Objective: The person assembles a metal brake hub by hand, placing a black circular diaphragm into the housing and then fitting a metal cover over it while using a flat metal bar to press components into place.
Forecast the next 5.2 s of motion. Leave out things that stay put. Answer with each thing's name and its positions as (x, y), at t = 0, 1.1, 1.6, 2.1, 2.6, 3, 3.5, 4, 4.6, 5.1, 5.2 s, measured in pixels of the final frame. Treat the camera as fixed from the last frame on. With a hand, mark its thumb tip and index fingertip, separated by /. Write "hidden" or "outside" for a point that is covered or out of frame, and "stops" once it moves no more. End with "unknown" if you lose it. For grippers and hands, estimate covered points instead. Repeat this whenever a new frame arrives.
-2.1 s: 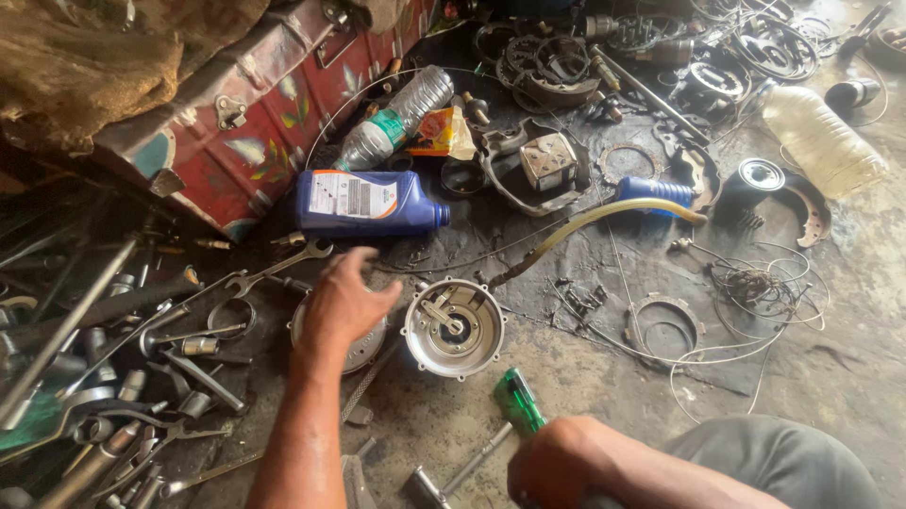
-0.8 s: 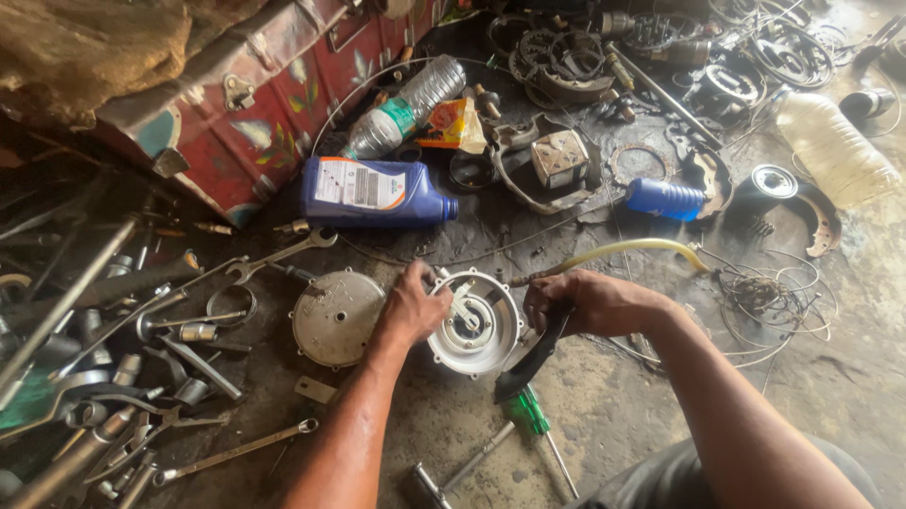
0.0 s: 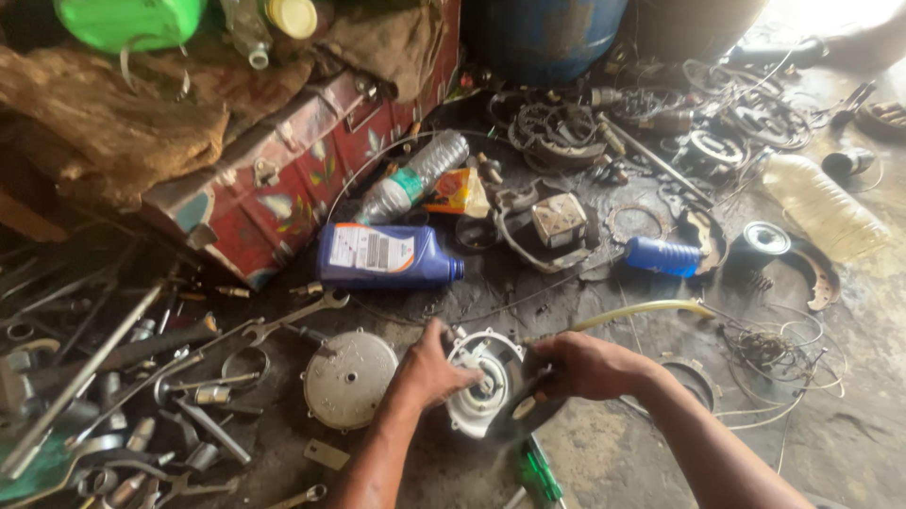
black rubber diaphragm with metal centre disc: (527, 403) (503, 412) (514, 419) (513, 421) (506, 415) (513, 416) (512, 413) (518, 410) (512, 412) (519, 410) (519, 408)
round metal housing with yellow hose: (484, 382) (502, 370) (505, 379) (509, 378) stops
left hand: (479, 375)/(446, 336) (491, 391)/(483, 337) (493, 415)/(495, 356) (491, 408)/(491, 355) (498, 384)/(484, 343) (498, 386)/(479, 324) (491, 376)/(485, 331) (489, 357)/(497, 337) (498, 380)/(488, 336) (490, 355)/(498, 341) (489, 355)/(496, 342)
right hand: (542, 391)/(531, 370) (525, 387)/(524, 380) (533, 399)/(538, 398) (532, 400)/(534, 400) (538, 400)/(535, 394) (534, 395)/(531, 390) (529, 392)/(526, 384) (532, 389)/(536, 387) (534, 390)/(530, 385) (536, 391)/(545, 392) (536, 390)/(543, 390)

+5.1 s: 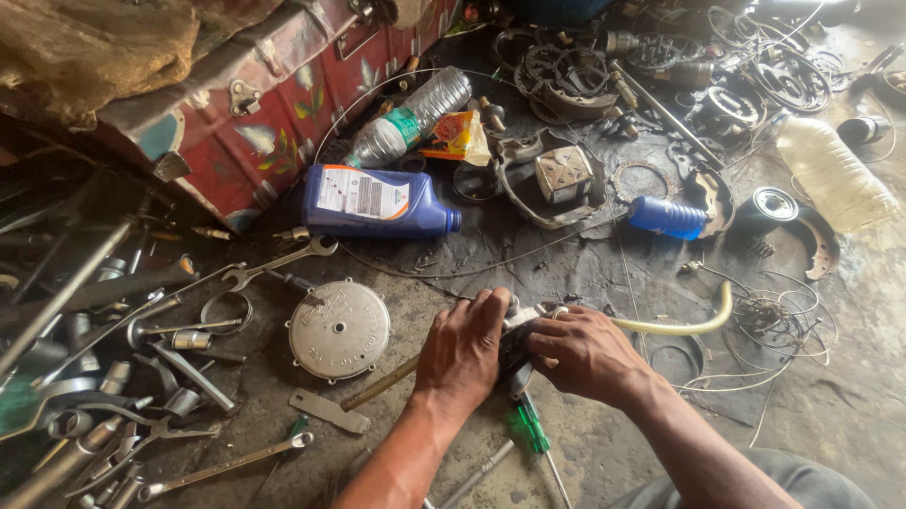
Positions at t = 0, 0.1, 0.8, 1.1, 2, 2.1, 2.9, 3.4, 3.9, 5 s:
black rubber diaphragm with metal centre disc: (517, 372) (517, 371) (496, 346) (490, 342) (480, 338) (480, 334) (469, 319) (460, 323) stops
round metal housing with yellow hose: (515, 336) (516, 335) (485, 319) (479, 322) (477, 329) (478, 328) (469, 322) (461, 325) stops
left hand: (490, 315)/(500, 301) (488, 315)/(499, 302) (452, 311)/(466, 282) (460, 307)/(448, 279) (445, 332)/(432, 273) (444, 338)/(434, 269) (421, 300)/(424, 286) (423, 325)/(417, 301) (417, 319)/(413, 299) (420, 328)/(404, 320)
right hand: (535, 353)/(546, 355) (536, 352)/(544, 353) (500, 331)/(492, 317) (493, 325)/(490, 294) (493, 353)/(476, 321) (492, 354)/(474, 319) (495, 331)/(494, 285) (466, 368)/(454, 337) (479, 346)/(460, 318) (494, 322)/(494, 298)

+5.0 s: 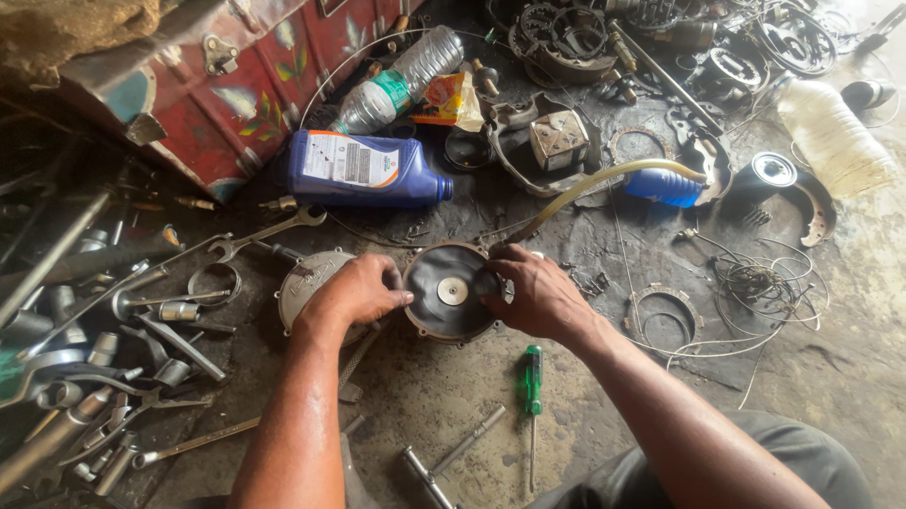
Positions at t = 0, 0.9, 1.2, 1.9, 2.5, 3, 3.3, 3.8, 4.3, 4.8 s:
left hand: (410, 300)/(393, 292) (431, 342)/(409, 243) (436, 346)/(407, 241) (438, 350)/(410, 242) (439, 349)/(410, 243) (439, 350)/(411, 243) (436, 351)/(411, 243) (438, 349)/(409, 242) stops
right hand: (485, 293)/(485, 269) (481, 335)/(473, 261) (477, 344)/(470, 250) (472, 324)/(466, 228) (498, 280)/(502, 277) (500, 271)/(494, 265) (488, 260)/(489, 238) (505, 254)/(497, 243) (479, 322)/(480, 246) (488, 344)/(489, 244)

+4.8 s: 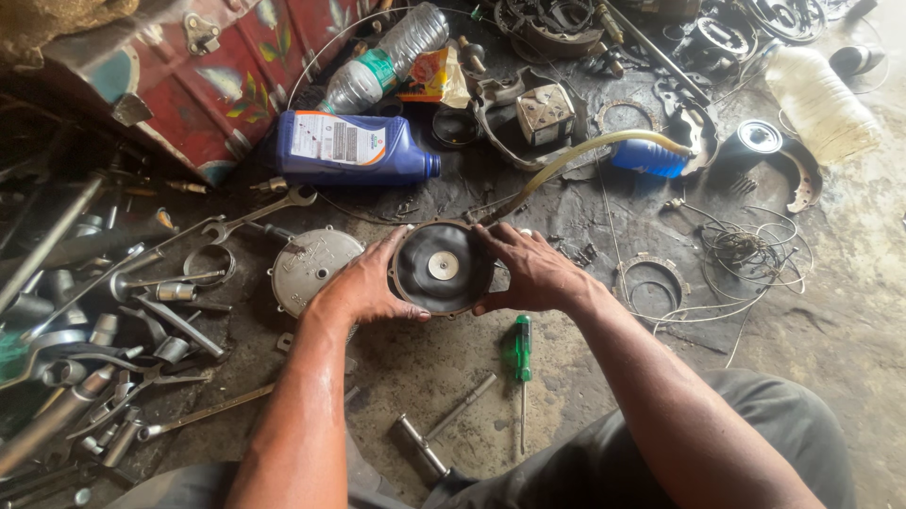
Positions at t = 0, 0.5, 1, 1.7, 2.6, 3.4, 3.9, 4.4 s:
round embossed metal cover: (320, 273) (320, 273) (320, 273) (320, 273) (354, 235) (456, 305) (438, 259) (436, 263)
left hand: (423, 323)/(399, 222) (421, 323)/(401, 222) (421, 323)/(400, 221) (331, 272)/(279, 193) (297, 226)/(296, 192) (419, 301)/(403, 279) (404, 253)/(389, 247) (403, 254)/(393, 250)
right hand: (476, 322)/(476, 223) (475, 322)/(479, 226) (475, 324)/(480, 226) (496, 268)/(481, 221) (487, 261)/(479, 227) (494, 304)/(503, 280) (472, 266)/(488, 247) (467, 275)/(486, 255)

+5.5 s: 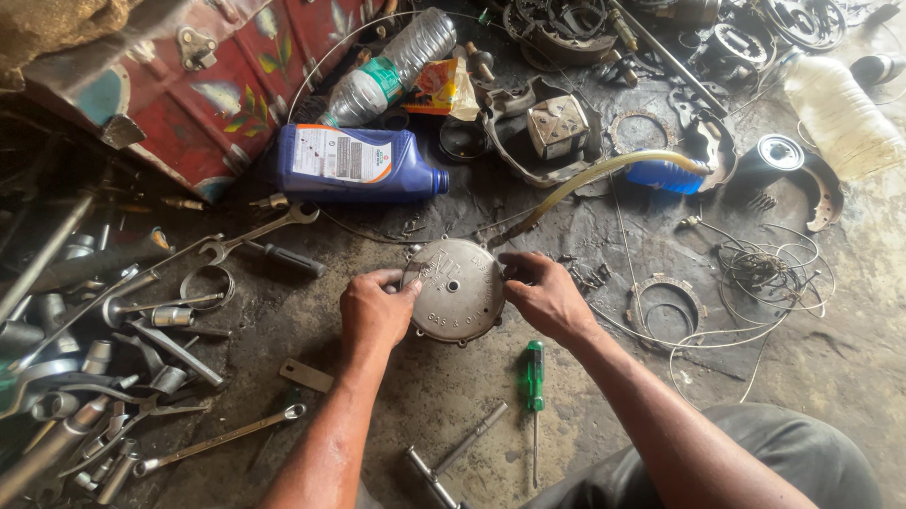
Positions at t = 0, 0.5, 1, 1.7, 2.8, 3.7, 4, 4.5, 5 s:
left hand: (418, 281)/(405, 276) (419, 282)/(403, 275) (433, 283)/(398, 270) (452, 289)/(391, 258) (455, 286)/(396, 270) (457, 285)/(394, 268) (457, 285)/(394, 271) (455, 286)/(393, 270) (372, 229)/(343, 238)
right hand: (509, 286)/(504, 256) (511, 281)/(510, 252) (577, 257)/(564, 250) (508, 277)/(498, 267) (506, 268)/(503, 275) (496, 266)/(518, 270) (500, 267)/(518, 266) (524, 249)/(566, 285) (598, 263)/(607, 267)

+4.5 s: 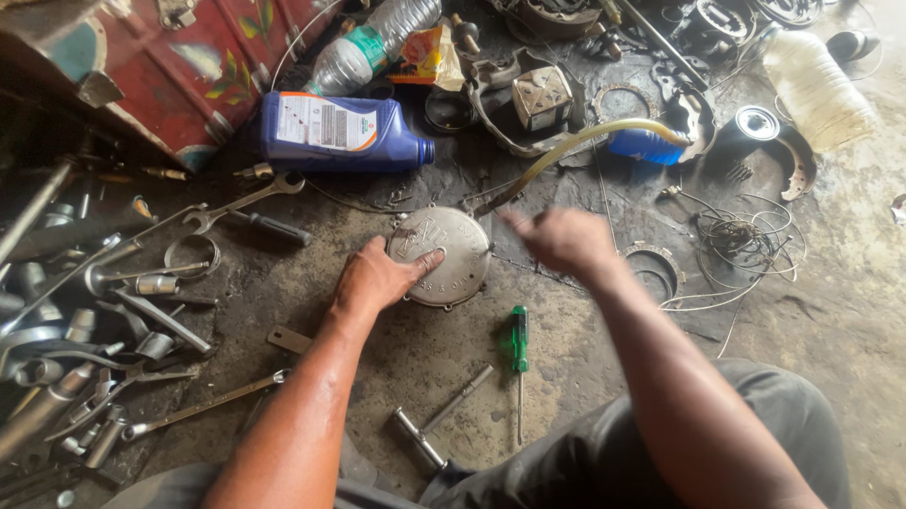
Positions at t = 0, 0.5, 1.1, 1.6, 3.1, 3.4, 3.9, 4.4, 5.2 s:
round metal housing with yellow hose: (440, 263) (440, 263) (440, 263) (440, 263) (442, 272) (449, 269) (455, 261) stops
round embossed metal cover: (439, 254) (445, 255) (445, 255) (445, 255) (442, 264) (449, 261) (455, 254) stops
flat metal bar with hole: (292, 341) (292, 341) (292, 341) (292, 341) hidden hidden (486, 234) (452, 224) (551, 141)
left hand: (440, 258)/(377, 242) (356, 197)/(327, 206) (384, 274)/(385, 256) (388, 272)/(385, 258) (409, 260)/(401, 235) (421, 269)/(411, 225) (446, 262)/(412, 215) (447, 261)/(416, 217) (453, 261)/(411, 219)
right hand: (510, 222)/(550, 259) (581, 238)/(590, 243) (390, 255)/(383, 244) (392, 262)/(390, 261) (308, 361)/(321, 352) (429, 380)/(404, 374) (491, 196)/(477, 194) (472, 226)/(445, 194) (545, 156)/(532, 158)

